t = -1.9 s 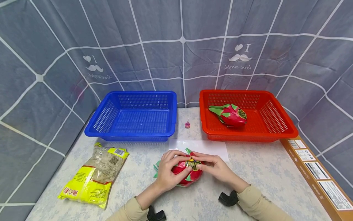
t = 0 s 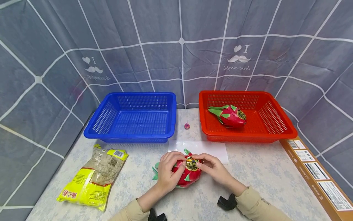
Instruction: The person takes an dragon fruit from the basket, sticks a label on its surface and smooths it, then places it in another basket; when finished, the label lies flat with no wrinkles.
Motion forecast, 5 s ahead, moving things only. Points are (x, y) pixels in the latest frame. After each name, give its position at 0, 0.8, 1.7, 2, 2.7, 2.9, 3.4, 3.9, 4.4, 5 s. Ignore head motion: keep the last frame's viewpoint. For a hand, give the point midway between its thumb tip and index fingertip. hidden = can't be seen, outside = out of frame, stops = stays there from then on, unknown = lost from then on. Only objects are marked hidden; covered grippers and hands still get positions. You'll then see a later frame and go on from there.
red dragon fruit with green scales: (183, 171) (184, 172) (183, 172) (183, 172) (184, 173) (184, 172) (187, 175) (207, 169) (258, 124) (260, 111)
left hand: (184, 162) (184, 162) (188, 165) (189, 165) (187, 169) (188, 168) (190, 170) (197, 157) (196, 131) (206, 132)
right hand: (193, 162) (194, 163) (191, 165) (191, 165) (195, 164) (194, 165) (199, 166) (221, 160) (281, 122) (270, 112)

